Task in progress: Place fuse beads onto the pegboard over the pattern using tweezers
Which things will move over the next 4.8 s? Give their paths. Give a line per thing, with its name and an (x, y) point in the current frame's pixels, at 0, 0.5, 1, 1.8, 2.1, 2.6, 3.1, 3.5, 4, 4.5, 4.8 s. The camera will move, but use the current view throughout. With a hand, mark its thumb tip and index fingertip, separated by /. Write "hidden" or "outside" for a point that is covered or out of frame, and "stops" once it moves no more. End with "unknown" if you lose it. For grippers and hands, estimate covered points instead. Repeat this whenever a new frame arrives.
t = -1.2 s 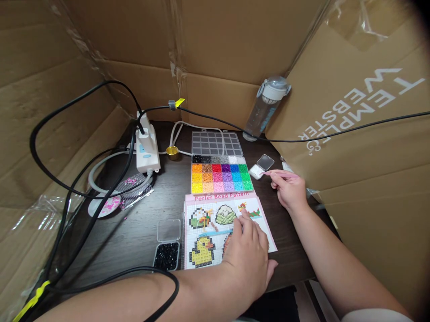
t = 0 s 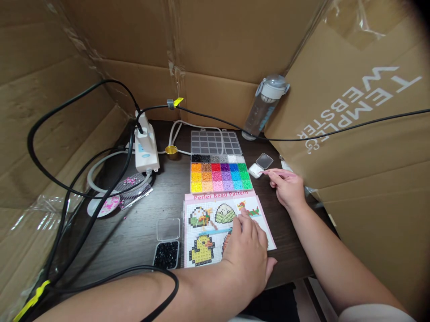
pink tweezers: (277, 174) (278, 172) (278, 172) (236, 187) (221, 201) (220, 203) (219, 202) (227, 193) (263, 164) stops
right hand: (268, 171)/(265, 171) (267, 171)/(265, 171) (268, 171)/(266, 171) (223, 194)/(223, 193) (210, 209)/(207, 209) (209, 212)/(207, 211) (209, 212)/(206, 211) (218, 198)/(217, 196) (260, 159)/(260, 163) (259, 162)/(259, 162) (259, 163)/(259, 163)

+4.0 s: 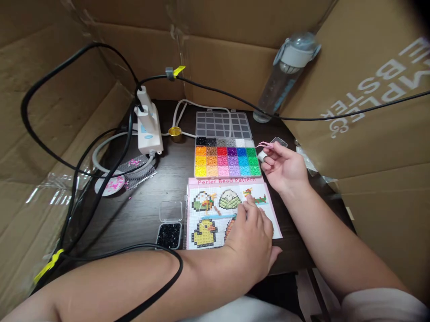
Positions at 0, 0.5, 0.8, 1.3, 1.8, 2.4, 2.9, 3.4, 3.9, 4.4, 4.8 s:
pink tweezers: (274, 148) (273, 150) (271, 150) (265, 153) (257, 158) (256, 158) (255, 159) stops
right hand: (271, 141)/(271, 146) (269, 144)/(270, 145) (270, 145)/(270, 146) (258, 150)/(259, 150) (248, 156)/(249, 155) (246, 157)/(247, 157) (244, 157)/(245, 158) (244, 158)/(245, 159) stops

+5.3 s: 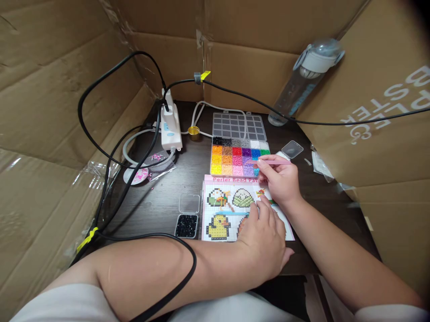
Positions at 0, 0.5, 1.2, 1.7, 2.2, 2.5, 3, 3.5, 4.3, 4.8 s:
pink tweezers: (268, 162) (269, 162) (276, 163) (274, 166) (298, 157) (296, 157) (291, 158) (287, 159) (285, 161) (282, 162)
left hand: (292, 248)/(275, 212) (292, 248)/(276, 214) (304, 273)/(290, 221) (285, 307)/(296, 284) outside/(259, 318) outside/(255, 319) outside outside outside outside
right hand: (257, 160)/(258, 160) (259, 159)/(259, 160) (263, 160)/(262, 161) (260, 164)/(259, 163) (289, 152)/(288, 154) (287, 152)/(284, 153) (282, 154)/(280, 155) (278, 155)/(276, 156) (272, 159)/(270, 158) (270, 159)/(268, 159)

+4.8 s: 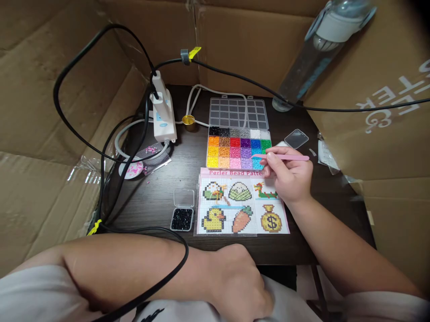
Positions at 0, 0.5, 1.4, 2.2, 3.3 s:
pink tweezers: (281, 157) (281, 156) (279, 157) (234, 179) (237, 175)
left hand: (249, 312)/(245, 307) (251, 314)/(246, 306) (251, 321)/(244, 309) outside/(232, 313) outside/(236, 311)
right hand: (268, 154)/(266, 152) (268, 152)/(268, 151) (266, 154)/(265, 153) (225, 183)/(225, 181) (229, 177)/(228, 174)

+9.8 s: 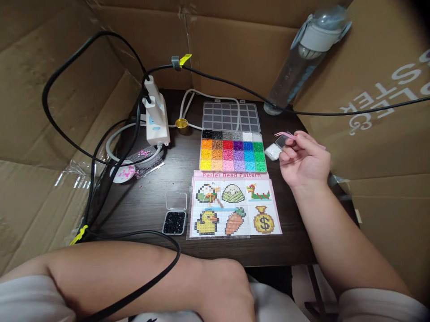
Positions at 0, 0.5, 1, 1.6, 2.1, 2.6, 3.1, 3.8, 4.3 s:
pink tweezers: (298, 140) (297, 141) (297, 140) (292, 144) (282, 142) (278, 145) (273, 147) stops
left hand: outside outside (256, 321)/(253, 310) (274, 239)/(261, 203) (272, 240)/(262, 204) (279, 252)/(261, 204) stops
right hand: (295, 134)/(297, 135) (301, 134)/(295, 138) (305, 127)/(295, 133) (292, 134)/(281, 137) (287, 134)/(277, 137) (291, 134)/(270, 138) (284, 136)/(265, 142) (281, 138)/(264, 142) (280, 138)/(263, 143)

